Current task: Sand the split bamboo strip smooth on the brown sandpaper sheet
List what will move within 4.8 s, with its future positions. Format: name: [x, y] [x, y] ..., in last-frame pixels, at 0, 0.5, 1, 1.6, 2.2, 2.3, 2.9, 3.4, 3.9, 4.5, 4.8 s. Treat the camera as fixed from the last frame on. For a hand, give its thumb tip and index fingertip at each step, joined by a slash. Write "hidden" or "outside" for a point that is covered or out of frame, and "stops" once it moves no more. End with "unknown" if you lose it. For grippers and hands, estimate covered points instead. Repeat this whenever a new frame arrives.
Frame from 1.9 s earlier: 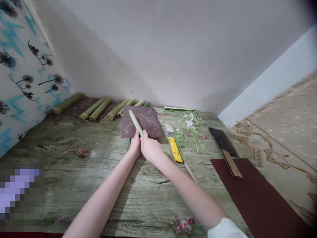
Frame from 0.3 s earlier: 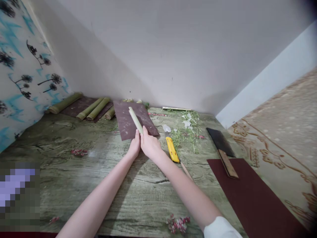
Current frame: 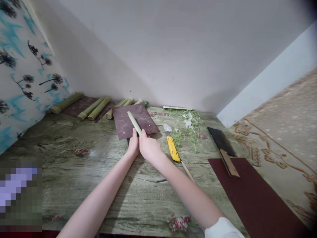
split bamboo strip: [135, 124] [136, 123] [135, 129] [133, 140] [131, 150] [129, 151] [132, 144] [137, 144] [135, 143] [135, 144] [127, 150]
dusty brown sandpaper sheet: [133, 121] [138, 123] [135, 123] [131, 135] [132, 140] [131, 139] [131, 139] [137, 140] [134, 140] stops
left hand: [135, 129]/[144, 135] [137, 130]/[145, 139] [134, 130]/[143, 137] [133, 145]/[139, 151] [128, 148]/[138, 153] [125, 147]/[138, 150] [131, 150]/[138, 153] [132, 149]/[137, 156] [130, 148]/[136, 156] [131, 148]/[136, 156] [126, 147]/[135, 152]
right hand: [140, 138]/[144, 129] [140, 137]/[144, 129] [139, 143]/[144, 136] [135, 157]/[143, 144] [132, 165]/[140, 152] [130, 167]/[138, 153] [131, 160]/[138, 148] [136, 162]/[143, 150] [134, 159]/[141, 151] [135, 158]/[138, 155] [127, 167]/[132, 163]

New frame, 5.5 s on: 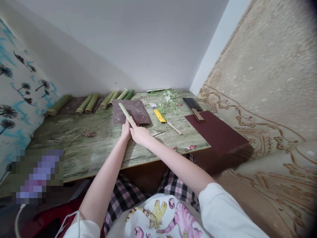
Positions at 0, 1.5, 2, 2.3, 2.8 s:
split bamboo strip: [126, 114] [128, 118] [130, 116] [130, 119] [130, 116]
right hand: [130, 128]/[133, 117] [135, 136]/[130, 119] [133, 134]/[129, 119] [135, 138]/[130, 123] [132, 134]/[129, 121]

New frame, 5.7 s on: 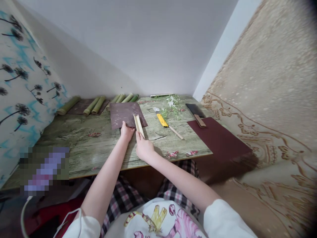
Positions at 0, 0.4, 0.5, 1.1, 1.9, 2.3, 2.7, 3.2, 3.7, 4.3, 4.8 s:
right hand: [139, 147]/[138, 131] [138, 146]/[137, 131] [138, 146]/[137, 130] [141, 145]/[139, 130] [141, 145]/[138, 131] [141, 145]/[139, 132] [141, 146]/[138, 133] [140, 148]/[137, 134] [137, 146]/[137, 134] [142, 140]/[140, 128] [141, 140]/[139, 129]

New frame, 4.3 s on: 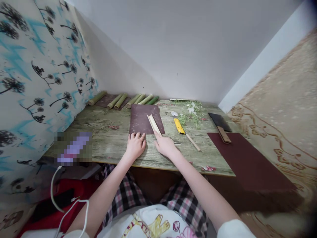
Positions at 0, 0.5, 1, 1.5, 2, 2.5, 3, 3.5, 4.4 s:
split bamboo strip: [154, 126] [153, 126] [154, 128] [152, 126] [151, 124] [156, 130] [153, 125] [157, 130] [160, 130]
left hand: [146, 141]/[146, 134] [145, 142]/[146, 134] [144, 141]/[146, 134] [145, 142]/[146, 134] [144, 142]/[146, 134] [144, 142]/[147, 134] [144, 142]/[147, 134] [144, 141]/[145, 133] [141, 138]/[139, 128]
right hand: [156, 142]/[155, 130] [155, 142]/[155, 130] [158, 146]/[156, 134] [156, 143]/[155, 131] [153, 142]/[153, 131] [161, 150]/[160, 137] [156, 143]/[155, 132] [162, 149]/[160, 137] [163, 147]/[162, 136]

